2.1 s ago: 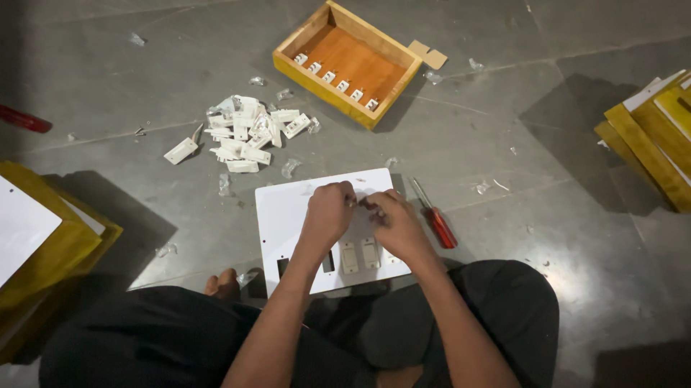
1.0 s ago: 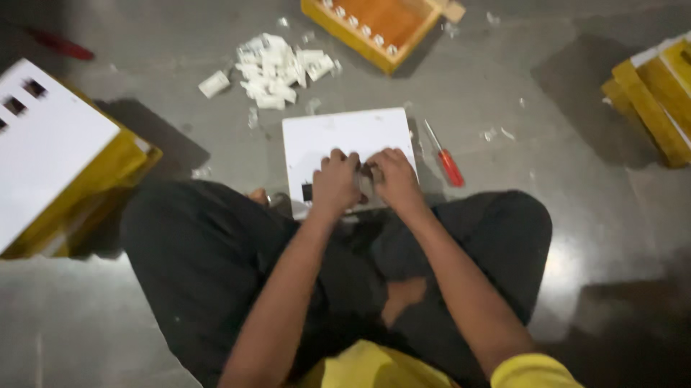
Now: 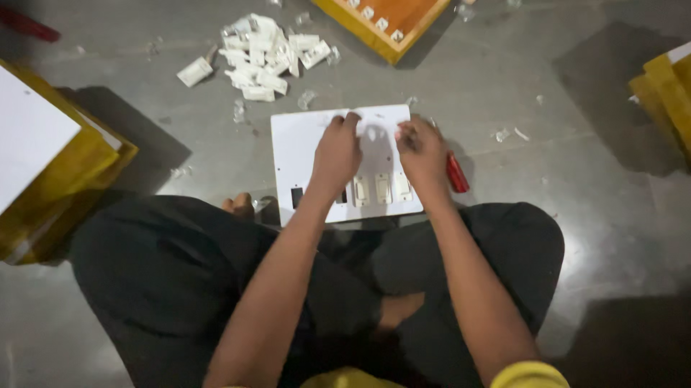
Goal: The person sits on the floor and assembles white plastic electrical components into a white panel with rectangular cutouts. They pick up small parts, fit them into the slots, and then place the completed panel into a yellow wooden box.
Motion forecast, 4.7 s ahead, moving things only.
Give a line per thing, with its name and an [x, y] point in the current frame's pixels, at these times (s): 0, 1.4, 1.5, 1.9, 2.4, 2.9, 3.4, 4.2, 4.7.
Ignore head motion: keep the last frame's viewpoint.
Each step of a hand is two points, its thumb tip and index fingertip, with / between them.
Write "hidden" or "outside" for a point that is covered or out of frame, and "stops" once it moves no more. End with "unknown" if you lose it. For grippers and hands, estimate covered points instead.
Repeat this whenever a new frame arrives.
left hand: [353, 138]/[355, 120] [365, 127]/[359, 108] [367, 129]/[361, 107] [368, 132]/[363, 108] [371, 135]/[364, 111] [345, 201]/[356, 168] [347, 200]/[357, 174] [349, 218]/[349, 178] [351, 214]/[352, 175]
right hand: [397, 135]/[400, 124] [400, 149]/[385, 122] [400, 153]/[389, 139] [396, 155]/[386, 130] [392, 149]/[385, 135] [375, 198]/[369, 189] [379, 214]/[370, 205] [402, 155]/[406, 147] [388, 145]/[396, 139]

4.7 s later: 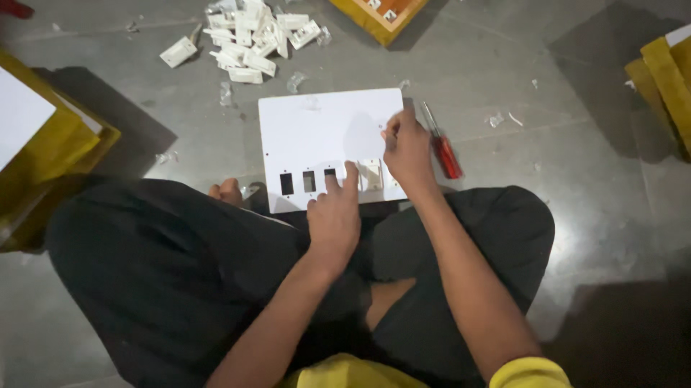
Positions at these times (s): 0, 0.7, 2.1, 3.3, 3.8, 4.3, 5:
yellow wooden box with white slotted panel: [335, 149] [336, 146] [370, 139] [374, 115] [389, 125] [393, 129] [395, 133]
left hand: [344, 201]/[347, 161] [348, 204]/[359, 171] [380, 205]/[385, 177] [341, 123]/[330, 112] [357, 127]/[355, 122] [364, 130]/[360, 125] [363, 134]/[363, 125]
right hand: [386, 132]/[394, 126] [413, 129]/[419, 111] [466, 136]/[467, 129] [402, 120]/[417, 105] [393, 126]/[404, 116] [392, 124]/[403, 113] [393, 130]/[394, 120]

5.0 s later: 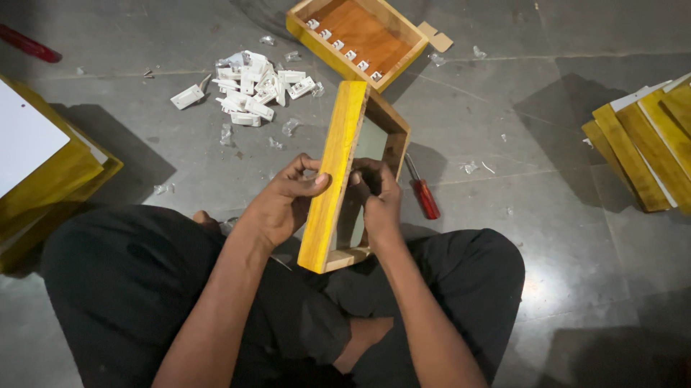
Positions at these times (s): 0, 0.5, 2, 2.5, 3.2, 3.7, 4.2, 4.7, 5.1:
left hand: [323, 177]/[326, 169] [321, 173]/[320, 168] [317, 171]/[315, 167] [318, 168]/[317, 166] [323, 172]/[318, 156] [323, 170]/[314, 155] [320, 172]/[312, 156] [314, 169]/[313, 160] [312, 165]/[314, 160]
right hand: [354, 175]/[355, 166] [350, 177]/[356, 174] [348, 179]/[363, 162] [353, 189]/[351, 175] [332, 158]/[336, 149] [334, 165]/[334, 147] [340, 172]/[336, 149] [337, 173]/[330, 144] [339, 171]/[334, 149]

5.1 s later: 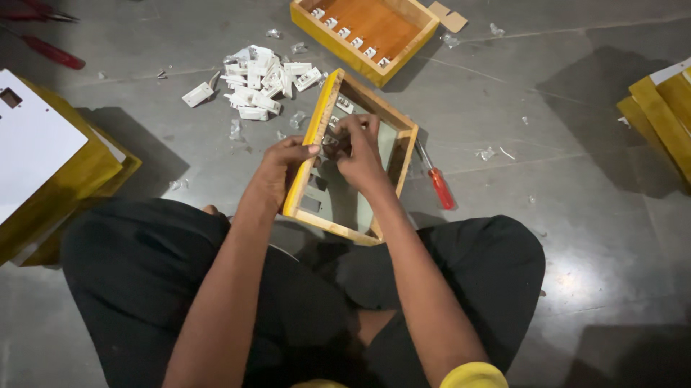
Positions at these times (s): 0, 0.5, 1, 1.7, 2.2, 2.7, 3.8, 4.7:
yellow wooden box with white slotted panel: [351, 160] [358, 159] [372, 165] [373, 165] [373, 165] [374, 163] [370, 163] [338, 162]
left hand: [314, 148]/[317, 144] [318, 143]/[323, 140] [327, 137]/[337, 138] [326, 140]/[335, 139] [327, 138]/[336, 137] [326, 139]/[336, 138] [326, 133]/[335, 134] [325, 198]/[332, 174]
right hand: [343, 155]/[337, 132] [348, 157]/[342, 125] [352, 150]/[352, 131] [348, 148]/[348, 132] [351, 150]/[343, 129] [349, 149]/[345, 127] [350, 150]/[352, 131] [390, 165]/[399, 150]

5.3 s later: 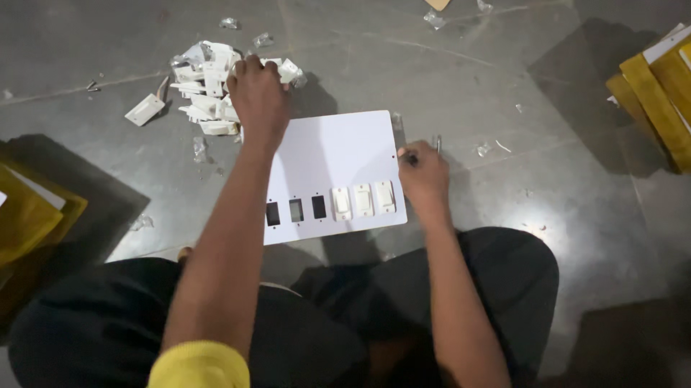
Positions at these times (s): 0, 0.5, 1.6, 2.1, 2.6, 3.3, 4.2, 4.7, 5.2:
white plastic switch: [259, 71] [329, 220] [316, 207] [317, 201] [301, 194] hidden hidden hidden hidden
small clear plastic screw packet: hidden hidden [291, 84] [291, 84] [292, 71] [342, 195] [339, 199] [337, 194] [333, 189]
left hand: [276, 87]/[271, 81] [323, 220]/[327, 223] [304, 206]/[298, 205] [299, 198]/[289, 195] [301, 179]/[291, 180] [346, 189]/[336, 191] [347, 191]/[341, 198] [317, 158]/[315, 176] [328, 171]/[330, 168]
right hand: [403, 150]/[403, 146] [338, 231]/[340, 206] [332, 227]/[320, 208] [335, 161]/[336, 156] [302, 70]/[303, 63] [347, 191]/[344, 186] [347, 178]/[346, 173] [359, 177]/[357, 166] [335, 191]/[345, 181]

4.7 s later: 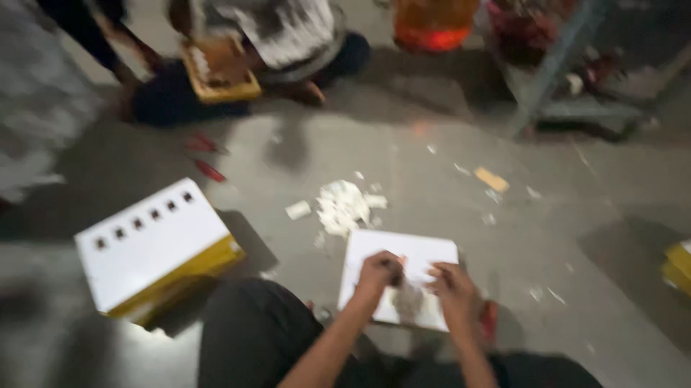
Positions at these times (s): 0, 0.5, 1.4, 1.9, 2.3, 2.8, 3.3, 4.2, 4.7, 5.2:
small clear plastic screw packet: [414, 281] [415, 271] [425, 268] [428, 266] [429, 268] [421, 267] [424, 270] [421, 271] [418, 271] [416, 266]
left hand: [405, 253]/[400, 266] [412, 261]/[413, 260] [416, 274]/[420, 252] [425, 269]/[423, 262] [429, 275]/[427, 263] [417, 262]/[416, 261] [425, 270]/[421, 268] [419, 273]/[418, 271] [412, 268]/[413, 265] [409, 261]/[409, 261]
right hand: [432, 274]/[432, 267] [414, 277]/[422, 273] [428, 268]/[429, 270] [431, 265]/[431, 261] [425, 271]/[441, 255] [423, 267]/[440, 255] [434, 266]/[435, 266] [423, 268]/[421, 266] [427, 283]/[418, 261] [424, 281]/[415, 256]

